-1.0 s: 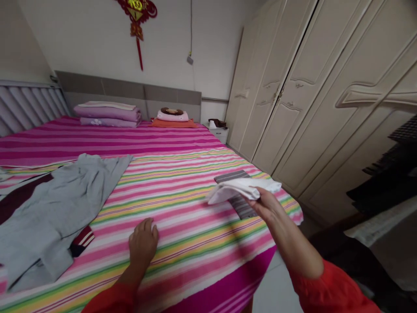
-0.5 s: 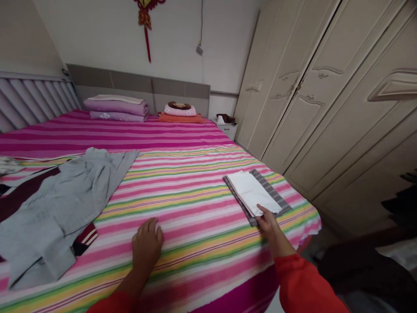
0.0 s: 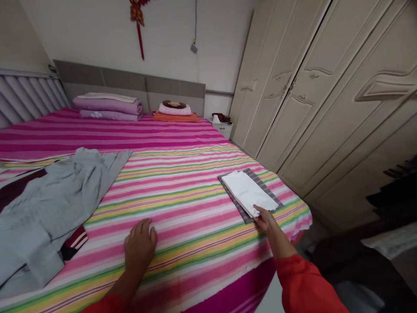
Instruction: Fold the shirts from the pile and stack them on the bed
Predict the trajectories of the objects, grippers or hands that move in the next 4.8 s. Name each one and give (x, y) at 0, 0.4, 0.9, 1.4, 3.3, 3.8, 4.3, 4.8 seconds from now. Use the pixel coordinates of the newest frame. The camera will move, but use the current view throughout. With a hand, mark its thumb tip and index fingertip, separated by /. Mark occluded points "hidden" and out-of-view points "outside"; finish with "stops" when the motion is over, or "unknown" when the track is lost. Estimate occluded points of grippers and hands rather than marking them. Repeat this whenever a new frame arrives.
light grey ribbed shirt: (59, 204) (59, 204) (59, 204) (59, 204) (165, 257) (164, 291) (184, 272) (190, 266)
left hand: (151, 228)/(150, 220) (151, 228)/(150, 220) (150, 230)/(151, 222) (149, 239)/(149, 227) outside outside (130, 212)/(124, 221) (140, 247)/(128, 259)

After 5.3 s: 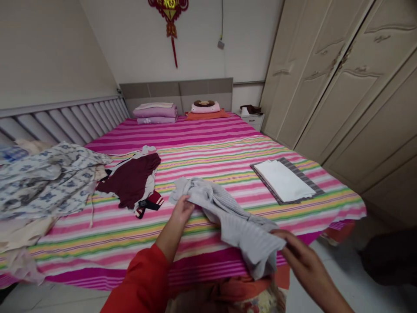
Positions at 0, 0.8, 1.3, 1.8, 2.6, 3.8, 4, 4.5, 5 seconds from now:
light grey ribbed shirt: (228, 217) (212, 164) (203, 131) (193, 155) (196, 197) (202, 194) (203, 191) (202, 190) (201, 187)

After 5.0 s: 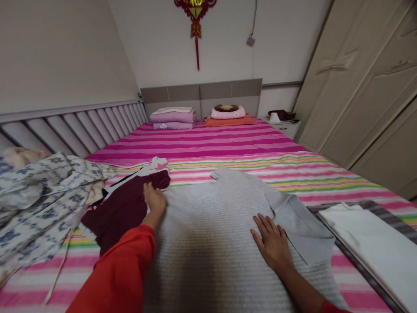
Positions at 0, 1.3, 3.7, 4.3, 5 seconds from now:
light grey ribbed shirt: (225, 235) (216, 251) (208, 217) (218, 221) (235, 265)
left hand: (173, 181)/(173, 181) (151, 262)/(151, 245) (125, 234)/(133, 235) (148, 262)/(161, 242) outside/(146, 288)
right hand: (254, 230)/(253, 217) (255, 228)/(254, 216) (278, 192)/(273, 196) (307, 262)/(286, 239) outside

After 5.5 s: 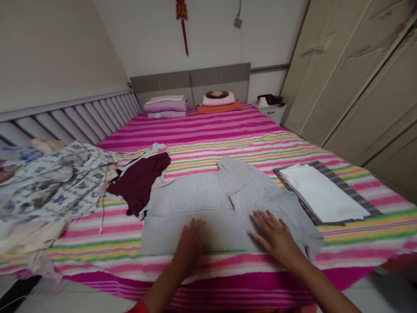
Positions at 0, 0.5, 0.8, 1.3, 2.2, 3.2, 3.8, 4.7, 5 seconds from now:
light grey ribbed shirt: (225, 213) (225, 213) (225, 213) (228, 209) (222, 216) (219, 222) (219, 220) (213, 221) (221, 225)
left hand: (198, 239)/(204, 225) (168, 199)/(168, 192) (186, 177)/(186, 175) (230, 162)/(228, 163) (169, 197)/(177, 192) (149, 228)/(162, 213) (205, 211)/(208, 204) (228, 218)/(230, 206) (228, 218)/(230, 206)
right hand: (257, 236)/(252, 218) (232, 203)/(233, 193) (237, 199)/(235, 190) (243, 196)/(240, 190) (254, 189)/(251, 190) (270, 214)/(269, 208) (283, 231)/(274, 218) (281, 189)/(285, 183) (237, 200)/(236, 189)

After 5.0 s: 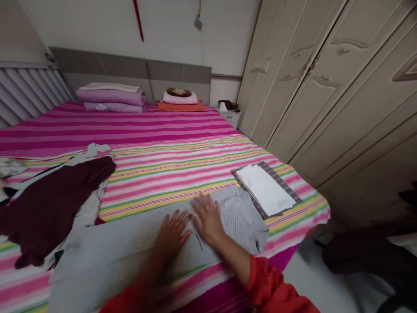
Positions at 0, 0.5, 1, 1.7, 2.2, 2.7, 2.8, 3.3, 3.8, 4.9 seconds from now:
light grey ribbed shirt: (163, 249) (163, 249) (163, 249) (163, 249) (191, 263) (204, 266) (210, 254) (213, 235) (209, 235) (209, 235)
left hand: (189, 231)/(191, 216) (188, 229)/(192, 216) (186, 229)/(189, 218) (98, 256)/(102, 241) (86, 262)/(78, 273) (115, 224)/(119, 221) (147, 218)/(148, 212) (187, 222)/(184, 211) (184, 218)/(188, 209) (162, 223)/(162, 210)
right hand: (198, 210)/(196, 197) (216, 216)/(217, 204) (213, 248)/(209, 250) (209, 219)/(211, 207) (209, 219)/(211, 207) (209, 219)/(211, 207) (209, 219)/(211, 207) (209, 218)/(211, 207) (211, 219)/(211, 207) (210, 214)/(208, 205)

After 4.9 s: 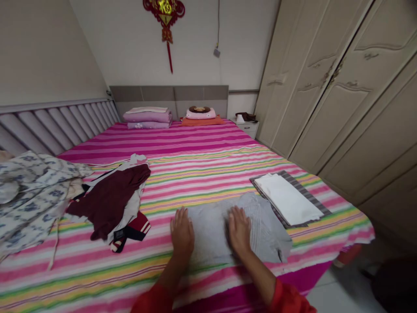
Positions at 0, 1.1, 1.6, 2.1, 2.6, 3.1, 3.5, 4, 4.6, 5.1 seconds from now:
light grey ribbed shirt: (228, 231) (228, 231) (228, 231) (228, 231) (228, 231) (229, 231) (235, 234) (233, 235) (206, 242) (204, 239)
left hand: (187, 219)/(188, 209) (185, 226)/(185, 215) (183, 241)/(180, 226) (180, 250)/(176, 233) (180, 252)/(177, 233) (182, 249)/(177, 233) (205, 231)/(202, 218) (231, 232)/(224, 214) (179, 215)/(196, 213) (182, 222)/(180, 216)
right hand: (229, 215)/(227, 208) (213, 230)/(213, 216) (221, 245)/(220, 228) (223, 251)/(222, 235) (227, 260)/(225, 242) (280, 233)/(282, 231) (274, 231)/(272, 230) (266, 227)/(265, 227) (194, 260)/(193, 232) (217, 247)/(215, 230)

